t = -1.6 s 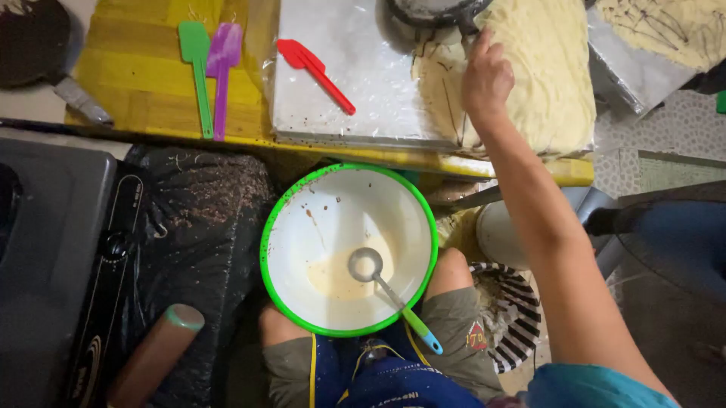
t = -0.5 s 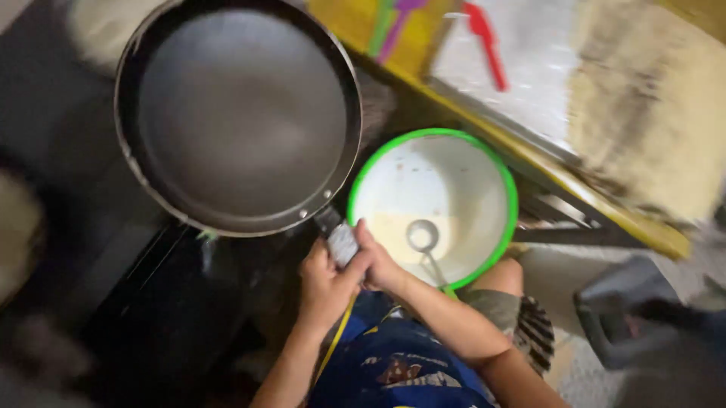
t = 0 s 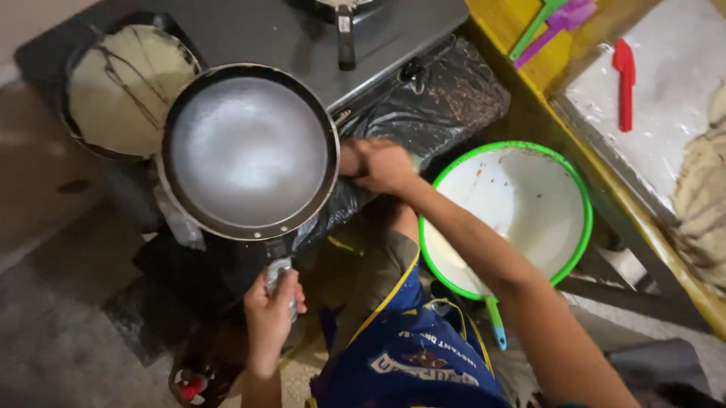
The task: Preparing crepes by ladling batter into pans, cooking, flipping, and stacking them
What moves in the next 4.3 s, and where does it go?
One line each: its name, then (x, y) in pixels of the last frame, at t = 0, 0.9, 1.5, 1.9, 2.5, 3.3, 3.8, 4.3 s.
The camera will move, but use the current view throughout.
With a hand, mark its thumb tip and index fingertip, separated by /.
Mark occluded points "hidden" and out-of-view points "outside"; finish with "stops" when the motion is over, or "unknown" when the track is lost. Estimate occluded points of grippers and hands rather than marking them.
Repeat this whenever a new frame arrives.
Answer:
dark frying pan with foil-wrapped handle: (250, 153) (521, 254) (296, 106) (393, 122) (471, 186) (496, 205) (494, 183) (505, 183)
ladle with green and blue handle: (490, 301) (490, 301) (490, 301) (490, 301) (513, 268) (557, 287) (571, 243) (582, 246)
chocolate squeeze bottle with green nozzle: (352, 159) (587, 301) (397, 172) (381, 160) (355, 143) stops
left hand: (296, 275)/(296, 280) (463, 306)/(448, 315) (353, 243)/(336, 251) (374, 241)/(350, 240) (412, 258)/(399, 258) (441, 247)/(423, 245) (454, 223)/(442, 238) (464, 258)/(461, 269)
right hand: (356, 185)/(356, 146) (567, 319)/(592, 296) (385, 182)/(382, 165) (424, 230)/(430, 222) (526, 300)/(533, 286) (599, 345)/(602, 324) (603, 313)/(612, 282) (616, 326)/(625, 292)

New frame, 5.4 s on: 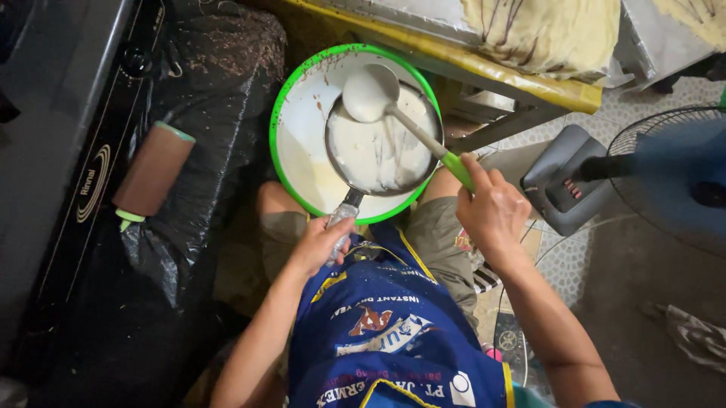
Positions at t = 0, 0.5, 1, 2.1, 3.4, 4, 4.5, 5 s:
dark frying pan with foil-wrapped handle: (383, 138) (365, 137) (363, 155) (211, 133) hidden hidden outside outside
dark frying pan with foil-wrapped handle: hidden hidden hidden outside outside outside (60, 101) outside
ladle with green and blue handle: (417, 131) (428, 127) (405, 188) (393, 192) stops
chocolate squeeze bottle with green nozzle: (153, 172) (153, 172) (153, 172) (153, 172) (153, 172) (153, 172) (170, 160) (188, 148)
left hand: (352, 220)/(352, 231) (338, 220)/(339, 232) (303, 233)/(287, 222) (229, 255)/(233, 250) unknown
right hand: (467, 188)/(467, 157) (468, 186)/(471, 159) (438, 213)/(438, 206) outside outside outside (277, 169)/(263, 172) (190, 179)/(173, 149)

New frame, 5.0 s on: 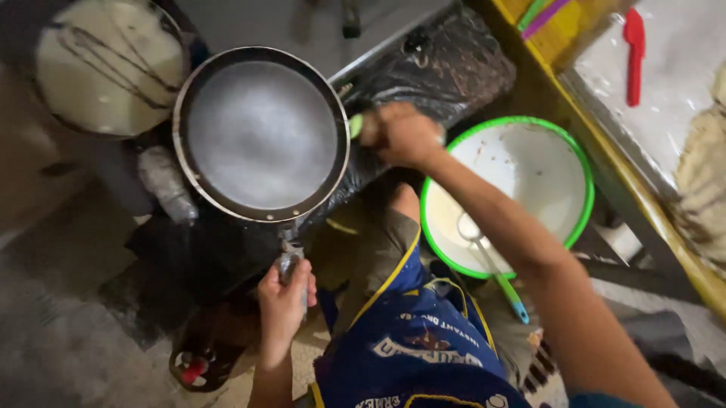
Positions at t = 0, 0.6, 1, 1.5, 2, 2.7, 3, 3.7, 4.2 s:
dark frying pan with foil-wrapped handle: (261, 134) (518, 236) (509, 219) (189, 134) (412, 165) (464, 180) (491, 191) (486, 168) (514, 150)
ladle with green and blue handle: (491, 265) (491, 265) (491, 265) (491, 265) (481, 261) (510, 258) (545, 270) (576, 216) (564, 237)
chocolate squeeze bottle with green nozzle: (391, 128) (572, 273) (572, 283) (363, 146) (338, 129) stops
left hand: (309, 264)/(311, 275) (458, 294)/(443, 307) (451, 281)/(437, 295) (298, 270)/(304, 282) (380, 272)/(378, 274) (406, 247)/(390, 257) (432, 230)/(406, 229) (436, 211)/(429, 231) (471, 235)/(464, 247)
right hand: (377, 151)/(383, 122) (544, 296)/(567, 276) (538, 287)/(576, 270) (347, 155)/(334, 138) (496, 288)/(501, 283) (529, 296)/(535, 291) (580, 321)/(585, 305) (594, 285)/(613, 258) (589, 313)/(605, 284)

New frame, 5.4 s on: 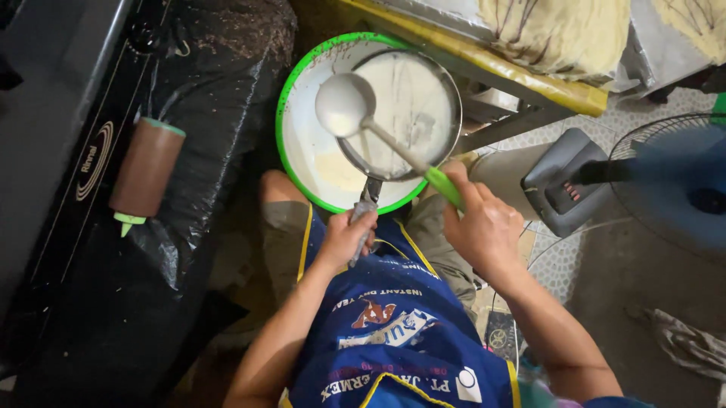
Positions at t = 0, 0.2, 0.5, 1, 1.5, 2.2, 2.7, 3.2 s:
dark frying pan with foil-wrapped handle: (397, 116) (373, 108) (350, 122) (374, 146) (349, 137) (305, 112) (319, 123) (313, 113)
ladle with green and blue handle: (397, 147) (400, 166) (416, 179) (401, 191) (391, 196) stops
left hand: (375, 214)/(373, 227) (352, 199)/(349, 215) (312, 204)/(291, 205) (310, 220)/(296, 208) (315, 207)/(306, 221) (303, 203)/(298, 218) (312, 221)/(309, 236) (308, 224)/(307, 244)
right hand: (452, 206)/(451, 176) (450, 213)/(452, 189) (447, 209)/(451, 198) (421, 216)/(416, 203) (396, 214)/(403, 187) (344, 248)/(338, 242) (363, 201)/(363, 210) (361, 213)/(363, 222)

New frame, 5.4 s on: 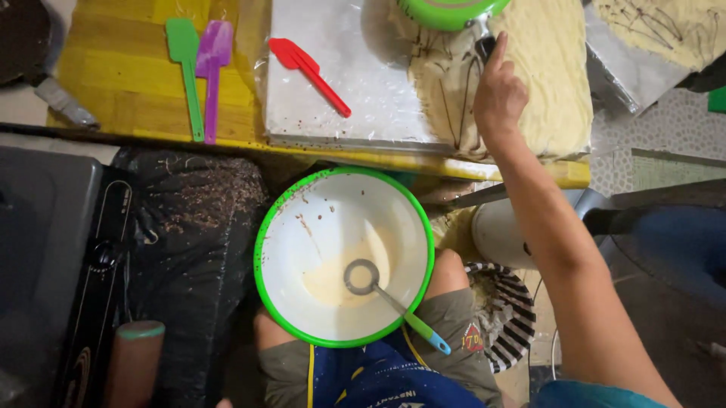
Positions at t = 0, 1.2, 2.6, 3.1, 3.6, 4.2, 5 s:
green frying pan with black handle: (451, 10) (186, 175) outside outside (369, 296) (349, 296) outside
chocolate squeeze bottle with green nozzle: (135, 365) (135, 365) hidden (247, 313) (406, 280) (425, 317) (214, 317)
thin crepe with chocolate stripes: hidden (448, 56) (471, 112) stops
left hand: (239, 384)/(225, 380) (277, 289)/(282, 296) outside outside (353, 377)/(354, 397) (342, 380)/(346, 398) outside
right hand: (497, 76)/(508, 34) (428, 46)/(427, 38) (161, 393)/(152, 390) (242, 344)/(240, 309) (410, 315)/(409, 277) (414, 349)/(430, 305) (219, 339)/(206, 307)

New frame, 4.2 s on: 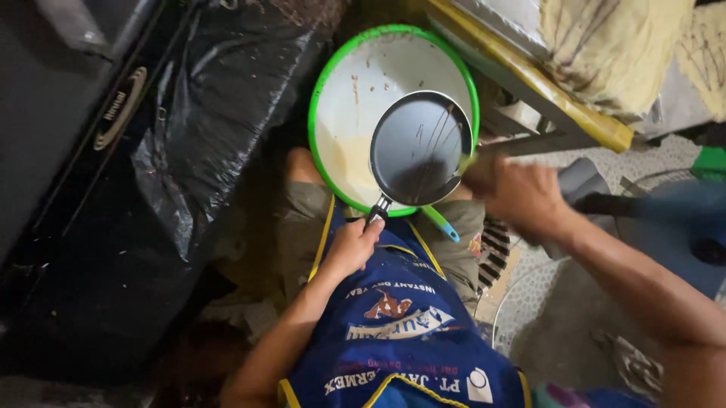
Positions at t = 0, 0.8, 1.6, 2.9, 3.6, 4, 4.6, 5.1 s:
green frying pan with black handle: (421, 148) (107, 106) (350, 110) (382, 125) (365, 109) (389, 91) (412, 134) (410, 136)
ladle with green and blue handle: (432, 215) (432, 215) (432, 215) (460, 169) (450, 129) (453, 149) (467, 137) (486, 136)
chocolate squeeze bottle with green nozzle: (493, 181) (294, 110) (212, 112) stops
left hand: (381, 223)/(375, 243) (209, 238)/(228, 251) (337, 235)/(342, 256) (345, 182)/(331, 192) (334, 180)/(336, 201) (371, 180)/(376, 199) (366, 194)/(359, 213) (361, 198)/(355, 216)
right hand: (472, 206)/(497, 177) (291, 135)/(292, 96) (469, 114)/(463, 104) (503, 201)/(502, 181) (492, 179)/(494, 148) (502, 204)/(498, 174) (494, 188)/(498, 161) (507, 190)/(513, 170)

